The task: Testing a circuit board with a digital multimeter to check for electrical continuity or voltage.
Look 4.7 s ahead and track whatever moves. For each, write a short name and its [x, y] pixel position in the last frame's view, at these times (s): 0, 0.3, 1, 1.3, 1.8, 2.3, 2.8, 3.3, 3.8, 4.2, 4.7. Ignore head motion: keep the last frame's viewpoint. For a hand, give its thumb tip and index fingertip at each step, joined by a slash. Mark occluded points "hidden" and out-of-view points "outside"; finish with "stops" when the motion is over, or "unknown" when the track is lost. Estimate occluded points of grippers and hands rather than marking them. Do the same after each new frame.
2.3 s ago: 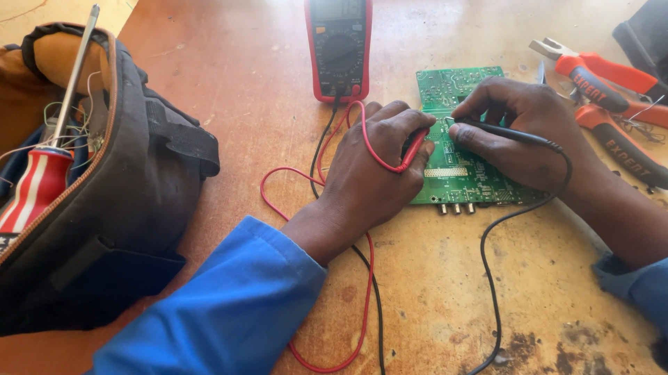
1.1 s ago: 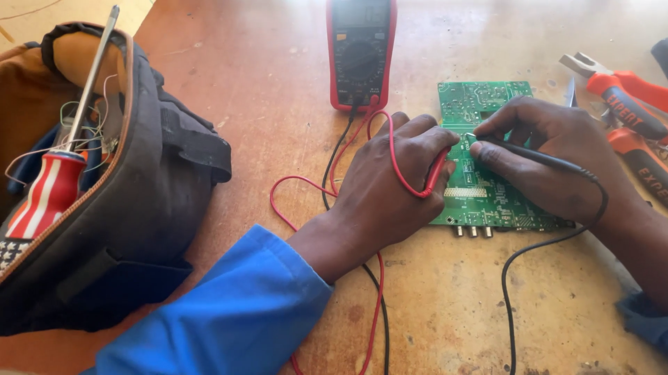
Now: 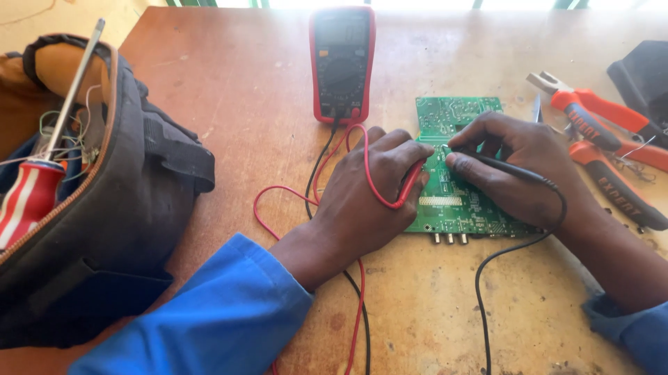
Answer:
red multimeter probe: [410, 182] [411, 182] [411, 183] [411, 181] [407, 172] [405, 166] [409, 205] [409, 202] [411, 203] [407, 195] [399, 182]
black multimeter probe: [499, 165] [501, 164] [498, 165] [498, 165] [498, 165] [498, 165] [536, 164] [527, 177] [532, 179] [531, 173] [537, 166]
left hand: [425, 178]/[433, 154] [423, 177]/[432, 152] [424, 178]/[432, 151] [424, 178]/[433, 153] [428, 170]/[432, 150] [427, 162]/[432, 151] [436, 232]/[448, 232] [443, 226]/[450, 230] [443, 227]/[449, 228] [439, 214]/[444, 217] [430, 200]/[442, 200]
right hand: [451, 160]/[455, 150] [452, 160]/[456, 152] [452, 160]/[454, 153] [451, 160]/[454, 151] [450, 160]/[455, 151] [450, 160]/[455, 151] [467, 190]/[472, 196] [463, 212]/[470, 217] [465, 212]/[478, 218] [462, 202]/[478, 210] [468, 195]/[480, 204]

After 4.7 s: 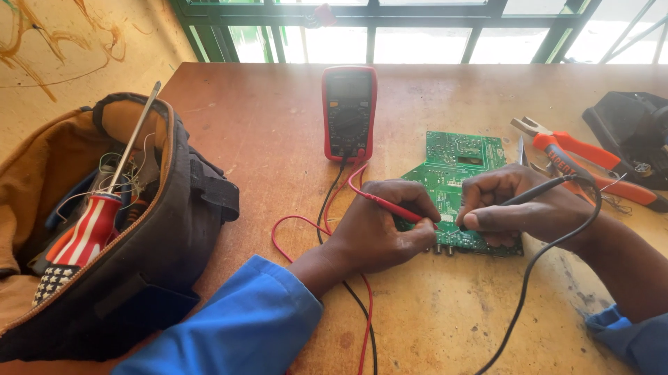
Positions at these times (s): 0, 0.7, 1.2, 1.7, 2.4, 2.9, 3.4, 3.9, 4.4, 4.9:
red multimeter probe: [400, 211] [398, 212] [392, 208] [390, 207] [389, 203] [389, 204] [389, 204] [391, 205] [390, 205] [394, 211]
black multimeter probe: [520, 198] [507, 197] [513, 202] [509, 203] [509, 200] [508, 200] [508, 200] [506, 201] [507, 200] [512, 171]
left hand: [427, 227]/[438, 227] [423, 228]/[436, 230] [421, 225]/[424, 228] stops
right hand: [461, 223]/[474, 231] [451, 225]/[463, 235] [457, 234]/[464, 239] [451, 230]/[462, 236] [451, 227]/[462, 234] [450, 227]/[461, 234] [451, 227]/[460, 234] [450, 228]/[459, 233] [450, 227]/[459, 234] [473, 173]/[467, 170]

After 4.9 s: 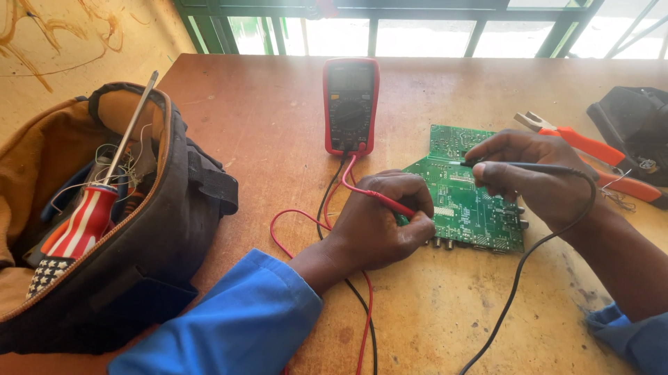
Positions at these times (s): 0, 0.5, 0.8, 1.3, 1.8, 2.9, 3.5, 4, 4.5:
black multimeter probe: [516, 167] [517, 148] [508, 153] [505, 156] [496, 161] [493, 158] [494, 158] [496, 162] [495, 167]
right hand: [476, 168]/[469, 165] [488, 149]/[484, 140] [484, 150]/[479, 145] [481, 154]/[477, 148] [467, 158]/[463, 152] [465, 160]/[459, 150] [466, 159]/[460, 152] [467, 163]/[462, 156] [465, 168]/[460, 161]

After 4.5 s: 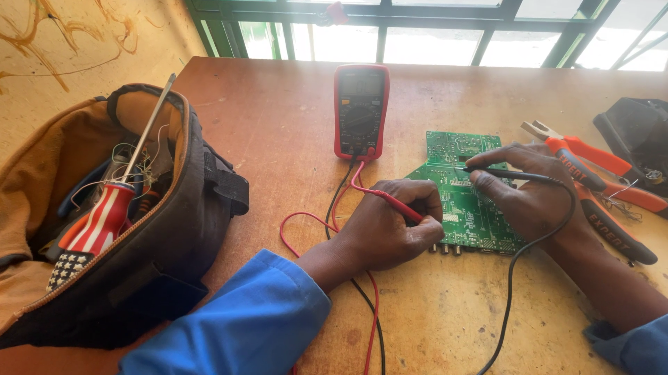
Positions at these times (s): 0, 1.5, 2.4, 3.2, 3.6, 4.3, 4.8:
black multimeter probe: [504, 174] [493, 181] [488, 179] [487, 180] [482, 184] stops
right hand: [475, 174]/[469, 167] [461, 183]/[456, 174] [458, 181]/[453, 170] [461, 184]/[459, 171] [459, 185]/[455, 174] stops

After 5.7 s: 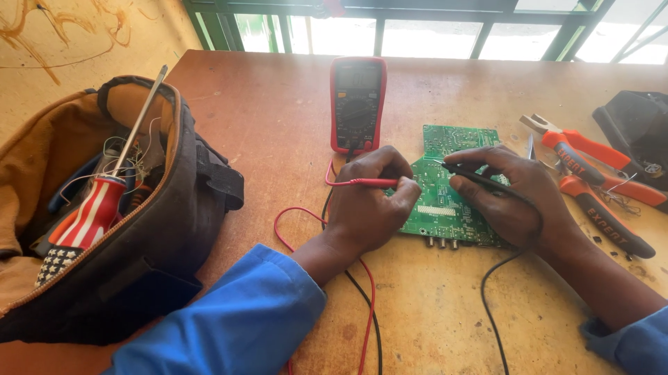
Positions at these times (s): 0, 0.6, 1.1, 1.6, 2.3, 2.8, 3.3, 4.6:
black multimeter probe: [480, 179] [482, 177] [482, 177] [481, 178] [550, 136] [555, 126] [543, 135] [543, 136]
right hand: [452, 183]/[446, 163] [447, 184]/[445, 172] [446, 186]/[444, 174] [446, 188]/[444, 176] [518, 130]/[506, 150] [521, 128]/[510, 139] [511, 133]/[497, 147] [511, 133]/[499, 155]

